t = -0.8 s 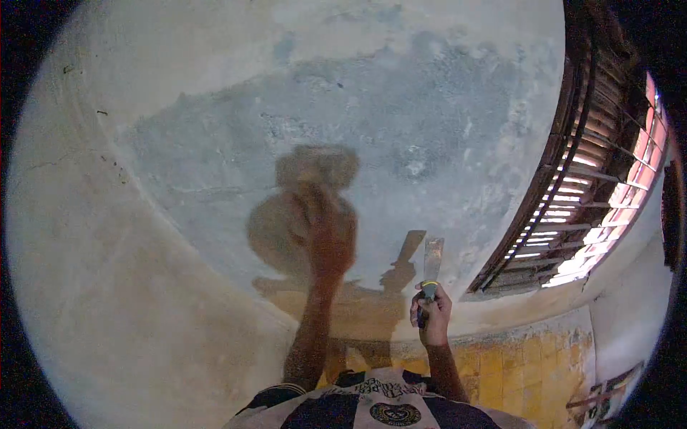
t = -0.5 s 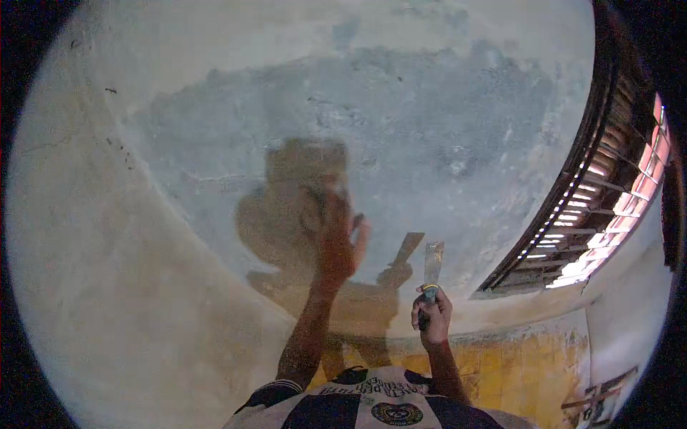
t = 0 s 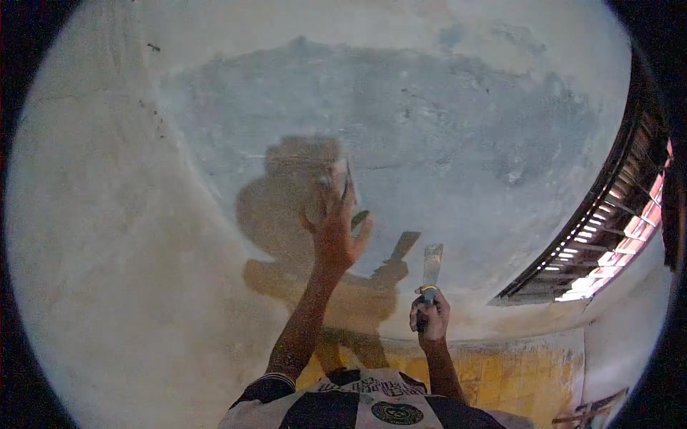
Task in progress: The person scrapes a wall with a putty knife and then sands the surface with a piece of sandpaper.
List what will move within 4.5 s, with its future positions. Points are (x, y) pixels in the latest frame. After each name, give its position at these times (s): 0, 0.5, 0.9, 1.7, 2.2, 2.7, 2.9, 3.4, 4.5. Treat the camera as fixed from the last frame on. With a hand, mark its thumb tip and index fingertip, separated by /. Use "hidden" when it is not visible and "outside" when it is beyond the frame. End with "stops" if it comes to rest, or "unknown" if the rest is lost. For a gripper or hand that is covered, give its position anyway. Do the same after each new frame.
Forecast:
metal putty knife with green and yellow handle: (429, 284) (388, 286) (382, 287) (365, 288) (376, 288) (414, 293) (439, 295) (488, 287) (548, 294)
piece of sandpaper: (338, 180) (268, 169) (246, 167) (225, 185) (247, 167) (294, 156) (321, 155) (435, 153) (551, 195)
left hand: (365, 215)/(347, 179) (296, 180)/(293, 167) (269, 179)/(267, 161) (227, 189)/(215, 173) (271, 182)/(253, 161) (332, 169)/(293, 143) (366, 173)/(329, 140) (461, 197)/(444, 150) (541, 224)/(549, 196)
right hand: (422, 302)/(419, 293) (383, 304)/(380, 293) (373, 302)/(372, 295) (358, 307)/(357, 295) (369, 306)/(368, 295) (405, 311)/(405, 301) (429, 313)/(428, 302) (479, 304)/(478, 293) (542, 309)/(541, 301)

